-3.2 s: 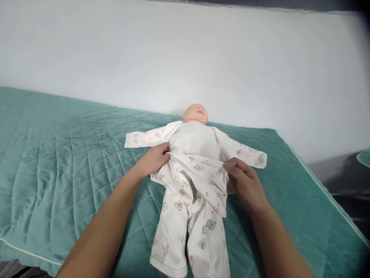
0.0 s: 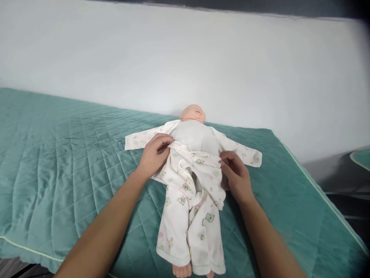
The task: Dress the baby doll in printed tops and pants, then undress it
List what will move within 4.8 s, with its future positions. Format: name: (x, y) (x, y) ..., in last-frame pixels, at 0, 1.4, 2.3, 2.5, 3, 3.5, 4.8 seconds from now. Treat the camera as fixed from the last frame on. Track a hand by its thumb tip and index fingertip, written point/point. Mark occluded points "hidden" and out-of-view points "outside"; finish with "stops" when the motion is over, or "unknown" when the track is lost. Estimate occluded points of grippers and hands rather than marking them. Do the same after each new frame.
white printed baby pants: (193, 196) (189, 195) (190, 185) (191, 185) (189, 185) (189, 185) (186, 184)
left hand: (170, 147)/(175, 143) (178, 141)/(175, 142) (183, 131)/(180, 134) (182, 131)/(180, 134) (177, 122)/(175, 123) (179, 132)/(187, 129) (174, 152)/(174, 143)
right hand: (219, 161)/(220, 162) (203, 149)/(208, 151) (206, 147)/(212, 151) (206, 144)/(211, 151) (203, 126)/(209, 135) (205, 134)/(204, 132) (207, 154)/(209, 157)

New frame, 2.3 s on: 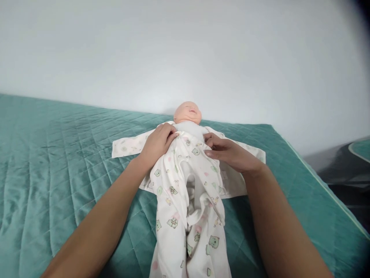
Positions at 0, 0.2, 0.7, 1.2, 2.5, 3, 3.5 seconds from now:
white printed baby pants: (188, 196) (189, 197) (187, 193) (187, 193) (184, 195) (181, 198) (183, 199)
baby doll: (188, 153) (188, 153) (188, 153) (188, 153) (185, 157) (187, 162) (189, 162)
left hand: (178, 132)/(174, 136) (177, 132)/(175, 135) (171, 122)/(169, 123) (173, 133)/(182, 129) (168, 159)/(168, 146) (171, 171)/(171, 154) (175, 174)/(176, 159)
right hand: (205, 151)/(213, 155) (205, 148)/(211, 155) (200, 125)/(207, 135) (203, 134)/(202, 132) (207, 158)/(208, 161) (210, 161)/(214, 166) (209, 160)/(210, 159)

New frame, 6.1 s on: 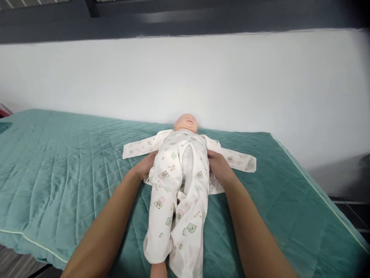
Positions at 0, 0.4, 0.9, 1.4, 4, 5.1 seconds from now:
white printed baby pants: (180, 192) (180, 193) (174, 194) (176, 195) (178, 190) (176, 186)
left hand: (171, 158)/(172, 156) (171, 160)/(173, 157) (164, 166)/(165, 155) (166, 163)/(168, 156) (168, 150)/(172, 146) (170, 138)/(168, 142)
right hand: (203, 162)/(197, 158) (201, 160)/(195, 155) (198, 165)/(191, 159) (195, 162)/(191, 155) (203, 152)/(200, 151) (191, 141)/(197, 149)

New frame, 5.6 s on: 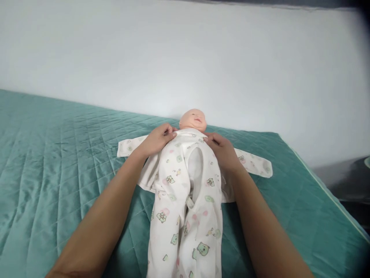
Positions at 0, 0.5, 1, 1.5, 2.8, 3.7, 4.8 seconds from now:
white printed baby pants: (187, 196) (189, 190) (187, 193) (185, 208) (178, 241) (184, 231) (186, 227)
left hand: (177, 133)/(170, 136) (174, 128)/(172, 128) (172, 138)/(179, 131) (147, 189)/(152, 174) outside outside outside
right hand: (205, 138)/(209, 146) (207, 130)/(212, 138) (211, 137)/(204, 136) outside/(199, 258) outside outside/(220, 274) outside

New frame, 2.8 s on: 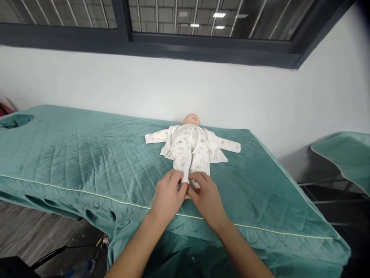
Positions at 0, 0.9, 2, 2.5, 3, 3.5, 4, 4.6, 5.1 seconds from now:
left hand: (181, 180)/(182, 185) (194, 192)/(196, 190) (188, 195)/(191, 193) (173, 162)/(176, 157) (182, 160)/(185, 159) (183, 154)/(181, 155) (174, 160)/(175, 164) (164, 155)/(163, 152) (162, 153)/(161, 154)
right hand: (189, 184)/(187, 181) (212, 198)/(210, 185) (212, 205)/(208, 204) (208, 166)/(204, 162) (204, 164)/(199, 162) (202, 165)/(199, 160) (202, 166)/(200, 167) (219, 162)/(215, 159) (211, 150)/(214, 152)

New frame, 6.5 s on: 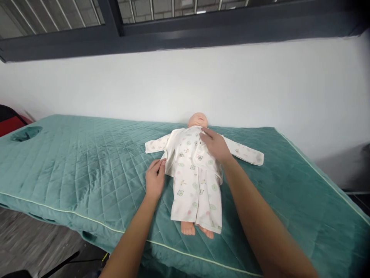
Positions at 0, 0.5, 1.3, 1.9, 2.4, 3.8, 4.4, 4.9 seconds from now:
left hand: (164, 162)/(168, 160) (161, 163)/(162, 158) (163, 163)/(164, 160) (160, 166)/(158, 159) unknown
right hand: (202, 134)/(201, 130) (199, 143)/(198, 134) (214, 172)/(207, 173) (214, 174)/(210, 172) (218, 164)/(217, 174) (204, 130)/(206, 134) (205, 126)/(201, 128) (202, 128)/(200, 127)

